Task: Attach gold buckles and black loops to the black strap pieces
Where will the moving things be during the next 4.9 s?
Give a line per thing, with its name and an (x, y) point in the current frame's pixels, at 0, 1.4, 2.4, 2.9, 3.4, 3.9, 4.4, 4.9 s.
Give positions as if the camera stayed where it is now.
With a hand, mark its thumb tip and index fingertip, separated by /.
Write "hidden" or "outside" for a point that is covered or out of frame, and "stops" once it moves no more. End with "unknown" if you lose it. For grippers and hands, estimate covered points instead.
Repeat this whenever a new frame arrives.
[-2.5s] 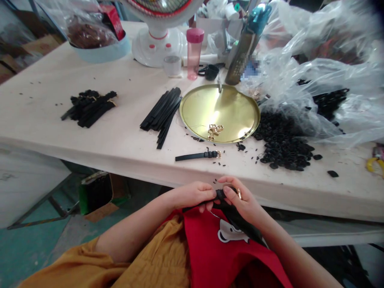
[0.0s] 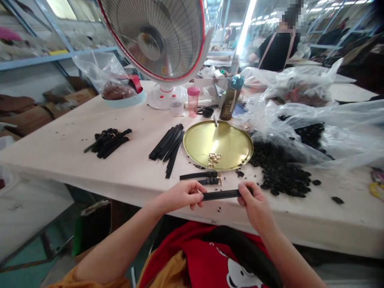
black strap piece: (221, 194) (234, 207) (211, 208) (221, 186) (223, 203) (221, 207) (203, 173) (202, 172)
small black loop: hidden hidden (239, 171) (233, 178) (228, 202) (228, 206) hidden hidden
left hand: (204, 199)/(204, 197) (207, 205)/(206, 199) (222, 196)/(227, 194) (221, 186)/(225, 190) (223, 204)/(221, 213) (224, 211)/(227, 213) (203, 175)/(205, 182) (200, 175)/(201, 181)
right hand: (241, 185)/(240, 189) (258, 206)/(262, 207) (241, 174)/(237, 171) (236, 176)/(237, 180) (230, 201)/(233, 199) (232, 202)/(233, 200) (224, 163)/(224, 164) (219, 157)/(221, 158)

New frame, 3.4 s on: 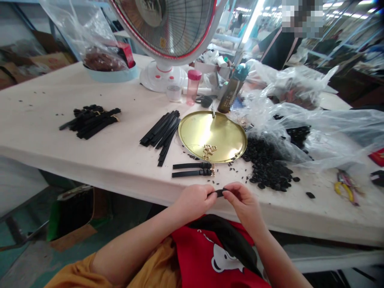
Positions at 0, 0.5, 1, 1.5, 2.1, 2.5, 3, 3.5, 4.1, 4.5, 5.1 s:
black strap piece: (216, 194) (214, 197) (199, 163) (197, 163) (200, 182) (208, 183) (210, 190) (210, 192) (217, 195) (219, 198) (217, 190)
gold buckle: hidden hidden hidden (209, 149) (216, 184) (224, 183) (215, 187) (215, 188) (217, 200) (218, 197) hidden
left hand: (217, 195)/(213, 203) (217, 201)/(219, 203) (198, 165)/(199, 172) (195, 165)/(195, 171) (214, 184)/(209, 187) (209, 186)/(210, 191) (213, 192)/(216, 189) (211, 196)/(214, 198) (217, 199)/(214, 203) (219, 201)/(215, 206) (222, 192)/(221, 196)
right hand: (223, 192)/(226, 190) (225, 193)/(226, 191) (219, 155)/(218, 156) (213, 149)/(215, 149) (215, 188)/(216, 187) (227, 183)/(226, 178) (218, 186)/(219, 186) (218, 185)/(219, 190) (224, 189)/(224, 195) (223, 198)/(225, 202) (246, 185)/(243, 185)

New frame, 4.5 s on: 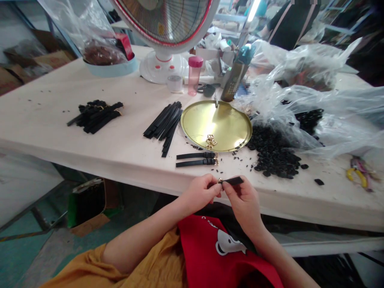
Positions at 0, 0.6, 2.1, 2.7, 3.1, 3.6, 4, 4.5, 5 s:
black strap piece: (221, 184) (219, 177) (221, 175) (222, 180) (221, 177) (219, 186) (215, 193) (218, 193) (222, 196)
gold buckle: (220, 182) hidden hidden hidden (223, 177) (227, 186) (232, 188) (237, 190) (239, 196)
small black loop: hidden hidden (236, 170) (228, 179) hidden hidden hidden hidden hidden
left hand: (221, 186)/(218, 192) (225, 178)/(224, 182) (225, 177)/(224, 182) (227, 180)/(226, 188) (220, 180)/(223, 174) (223, 187)/(218, 186) (219, 197)/(216, 196) (218, 198)/(217, 197) (224, 196)/(221, 198)
right hand: (225, 183)/(227, 188) (249, 171)/(246, 172) (237, 170)/(239, 173) (230, 178)/(230, 177) (228, 175)/(225, 176) (228, 184)/(223, 187) (229, 187)/(230, 193) (223, 188)/(225, 189) (226, 193)/(227, 196)

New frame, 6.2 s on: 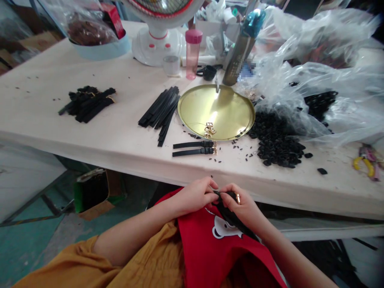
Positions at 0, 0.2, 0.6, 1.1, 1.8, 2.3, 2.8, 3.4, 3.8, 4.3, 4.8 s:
black strap piece: (220, 194) (214, 194) (215, 190) (216, 195) (216, 205) (214, 202) (216, 197) (215, 199) (212, 197) (212, 201) (212, 206)
gold buckle: (238, 198) (235, 197) (237, 192) (234, 201) (237, 214) (235, 211) (238, 206) (236, 205) hidden hidden hidden
left hand: (218, 200)/(219, 194) (213, 200)/(212, 205) (216, 195)/(210, 201) (214, 199)/(209, 208) (218, 209)/(208, 222) (210, 208)/(202, 219) (217, 203)/(214, 215) (216, 206)/(215, 210) (207, 198)/(213, 191) (212, 198)/(205, 204) (212, 213)/(209, 214)
right hand: (221, 195)/(220, 196) (219, 192)/(219, 193) (220, 188)/(222, 192) (220, 196)/(219, 199) (221, 209)/(215, 202) (219, 206)/(213, 198) (223, 199)/(218, 193) (221, 197)/(219, 193) (219, 196)/(219, 199) (215, 203)/(215, 203) (217, 209)/(218, 215)

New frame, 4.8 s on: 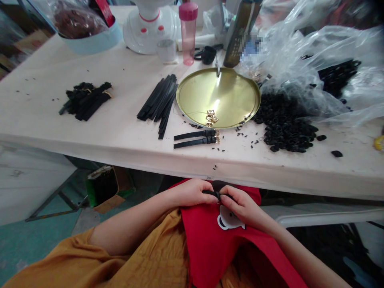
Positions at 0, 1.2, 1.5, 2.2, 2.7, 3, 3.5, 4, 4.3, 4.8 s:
black strap piece: (216, 194) (213, 195) (213, 196) (216, 205) (213, 207) (214, 212) (214, 225) (218, 226) (220, 226) (220, 228)
left hand: (216, 201)/(213, 202) (211, 197)/(206, 202) (210, 196)/(206, 206) (215, 207)/(208, 210) (210, 213)/(209, 211) (213, 219)/(209, 216) (215, 233)/(210, 231) (217, 232)/(211, 227) (213, 226)/(210, 224) (215, 231)/(213, 227)
right hand: (221, 198)/(222, 203) (218, 196)/(217, 201) (219, 195)/(219, 200) (221, 205)/(222, 211) (218, 207)/(221, 212) (218, 210)/(219, 215) (219, 225)/(219, 228) (223, 222)/(220, 222) (222, 227)/(218, 225) (222, 229)/(220, 231)

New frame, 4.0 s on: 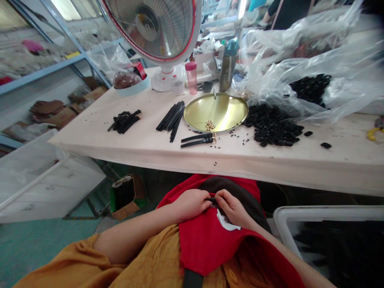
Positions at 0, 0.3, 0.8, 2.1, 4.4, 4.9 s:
black strap with gold buckle: (197, 142) (197, 142) (197, 142) (197, 142) (126, 122) hidden
black strap with gold buckle: (197, 137) (197, 137) (197, 137) (197, 137) (125, 120) hidden
black strap piece: (214, 202) (214, 200) (217, 206) (202, 191) (124, 115) hidden
left hand: (211, 204)/(208, 204) (209, 200)/(207, 200) (211, 205)/(210, 205) (199, 194)/(198, 196) (135, 122)/(132, 117) (167, 110)/(166, 112)
right hand: (217, 197)/(216, 201) (215, 198)/(213, 201) (219, 209)/(216, 209) (205, 191)/(206, 196) unknown

